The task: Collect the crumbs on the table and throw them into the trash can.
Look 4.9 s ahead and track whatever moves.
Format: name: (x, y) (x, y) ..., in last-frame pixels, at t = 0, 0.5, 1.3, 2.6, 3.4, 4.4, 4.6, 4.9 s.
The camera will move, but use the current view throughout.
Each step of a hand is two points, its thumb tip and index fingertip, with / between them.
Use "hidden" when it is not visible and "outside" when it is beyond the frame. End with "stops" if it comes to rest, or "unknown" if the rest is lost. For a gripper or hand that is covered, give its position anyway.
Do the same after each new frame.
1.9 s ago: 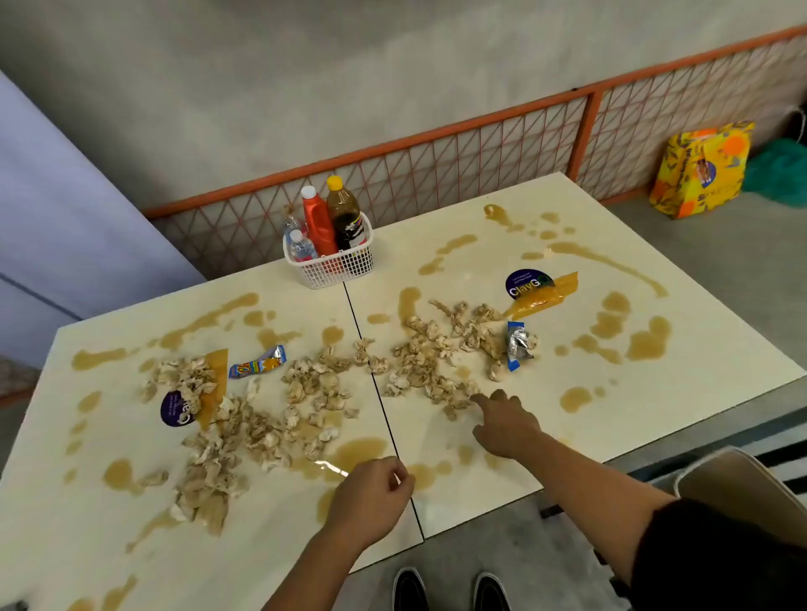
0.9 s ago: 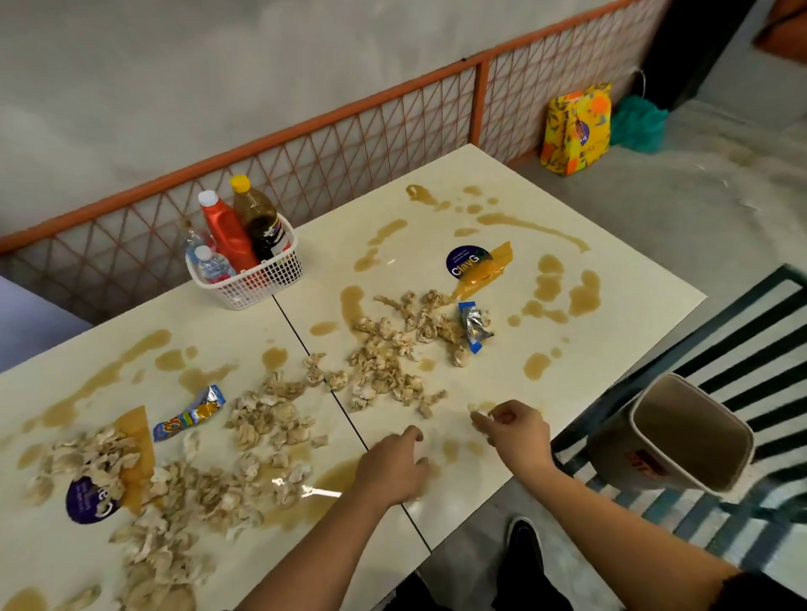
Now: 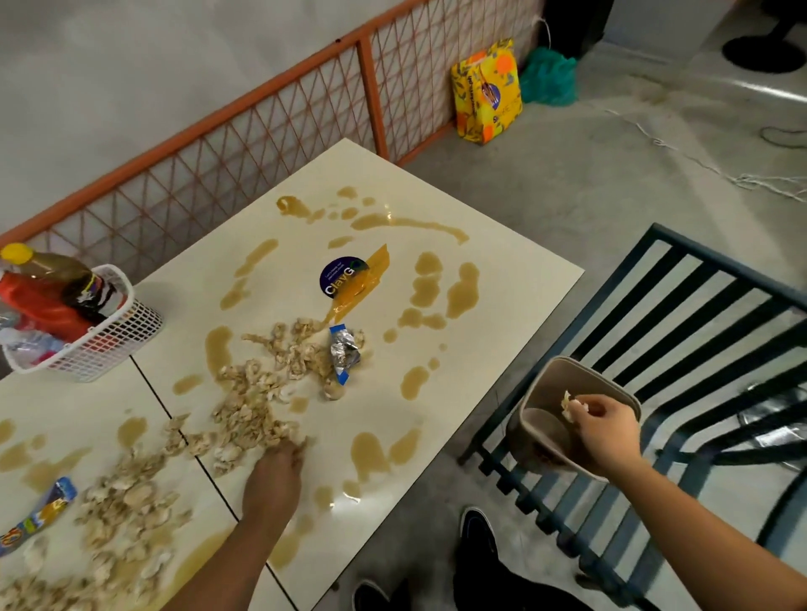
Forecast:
small crumpled tissue scrap: (569, 404) (559, 408) (543, 414) stops
small twisted tissue scrap: (304, 445) (416, 413) hidden hidden hidden hidden hidden hidden
stained crumpled tissue scrap: hidden hidden hidden hidden (268, 448) (264, 451) (242, 473) (160, 583)
left hand: (297, 459)/(296, 459) (426, 434)/(422, 433) (490, 424)/(496, 419) (422, 447)/(432, 444) (207, 588)/(213, 579) outside outside outside
right hand: (575, 402)/(572, 402) (537, 402)/(528, 401) (493, 421)/(481, 426) (512, 419)/(504, 414) (277, 482)/(278, 465) (277, 483)/(285, 453) (249, 492)/(264, 484) (173, 575)/(181, 573)

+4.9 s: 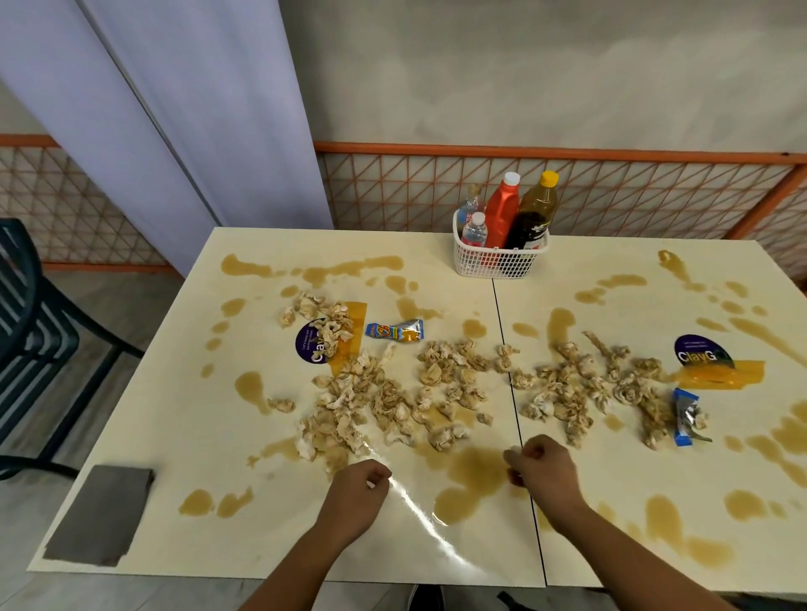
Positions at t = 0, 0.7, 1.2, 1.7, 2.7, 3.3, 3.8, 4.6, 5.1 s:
stained crumpled tissue scrap: (513, 459) (470, 475) (456, 491) hidden hidden outside outside hidden hidden
flat soaked tissue scrap: (337, 460) (338, 463) (346, 471) (363, 461) hidden hidden outside hidden hidden
left hand: (385, 481)/(395, 478) (343, 480)/(336, 453) (347, 483)/(343, 479) (367, 467)/(370, 455) (698, 484)/(703, 500) outside outside (777, 598)/(785, 610) (695, 545)/(710, 563)
right hand: (511, 460)/(524, 466) (454, 472)/(453, 475) (445, 483)/(445, 496) (456, 451)/(441, 463) outside outside outside outside outside

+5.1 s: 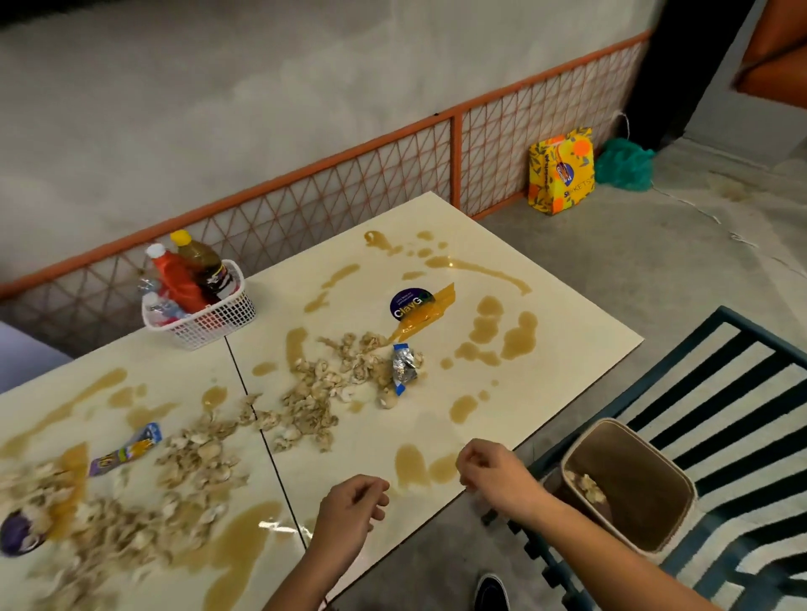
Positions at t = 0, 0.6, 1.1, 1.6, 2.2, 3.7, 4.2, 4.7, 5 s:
crumpled tissue ball: outside outside outside outside outside outside (91, 589) (166, 562) (200, 567)
left hand: (375, 492)/(387, 499) (178, 595)/(186, 600) outside outside outside outside outside/(47, 605) (41, 536)/(37, 527) (51, 527)/(52, 534)
right hand: (462, 467)/(457, 475) (303, 497)/(302, 510) (149, 574)/(148, 589) outside outside (135, 567)/(133, 585) (89, 584)/(91, 602) (154, 561)/(153, 579) (187, 563)/(189, 580)

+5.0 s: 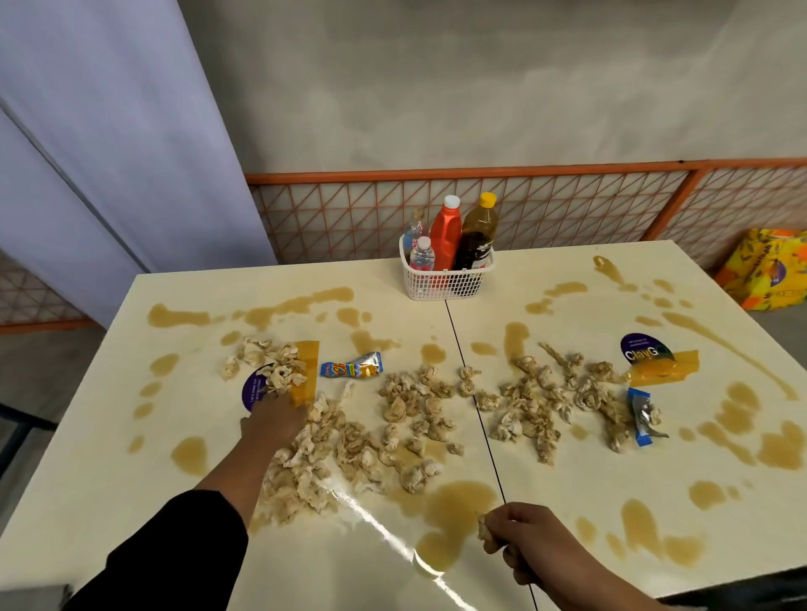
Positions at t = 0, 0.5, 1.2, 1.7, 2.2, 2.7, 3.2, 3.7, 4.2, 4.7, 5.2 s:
crumpled tissue ball: (485, 530) (499, 536) (638, 528) (761, 596) outside outside hidden hidden hidden hidden hidden
clump of tissue scraps: (285, 427) (293, 415) (495, 530) (732, 604) outside outside outside outside outside hidden hidden
left hand: (306, 406)/(294, 410) (306, 423)/(299, 423) (459, 510)/(474, 500) (780, 566)/outside outside outside outside outside outside outside (756, 557)/(765, 561)
right hand: (483, 522)/(484, 540) (499, 527)/(500, 536) (636, 505)/(642, 548) (757, 575)/outside outside outside outside outside outside outside outside

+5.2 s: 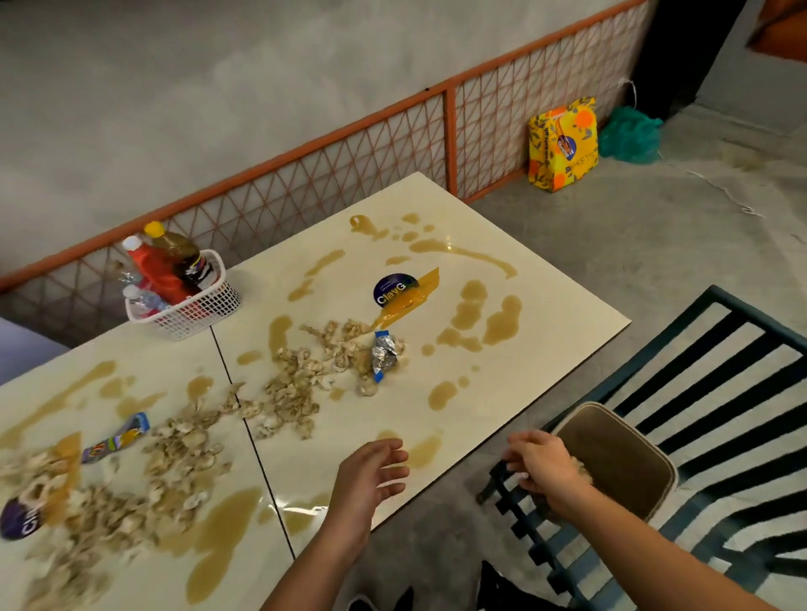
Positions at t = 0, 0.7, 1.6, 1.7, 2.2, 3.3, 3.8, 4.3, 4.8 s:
small stained tissue wad: (217, 471) (217, 471) (217, 471) (214, 475) (184, 524) hidden (102, 565) (183, 569) (249, 572)
left hand: (382, 453)/(396, 451) outside/(131, 606) outside outside outside outside/(20, 591) outside outside outside/(58, 595)
right hand: (511, 444)/(502, 442) (239, 511)/(226, 518) (190, 534)/(183, 518) (190, 532)/(186, 516) (143, 560)/(153, 550) outside (46, 595)/(66, 596) (53, 587)/(89, 551) (226, 569)/(209, 576)

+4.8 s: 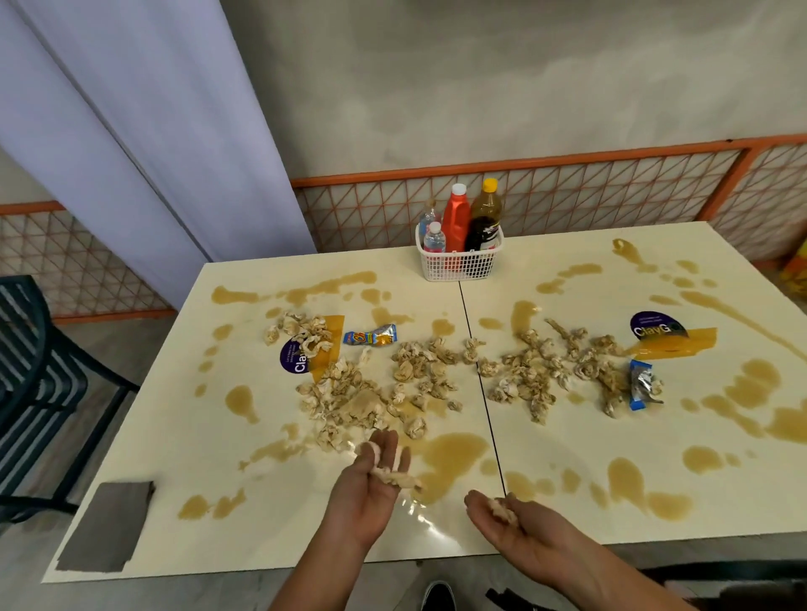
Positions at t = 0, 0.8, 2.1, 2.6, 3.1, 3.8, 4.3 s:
long crumpled tissue strip: (392, 476) (637, 570) outside outside outside outside hidden
left hand: (377, 444)/(391, 435) (702, 554)/(684, 535) outside outside outside (805, 606)/outside (650, 523)/(663, 519)
right hand: (502, 498)/(482, 494) outside outside outside outside outside (735, 539)/(719, 523)

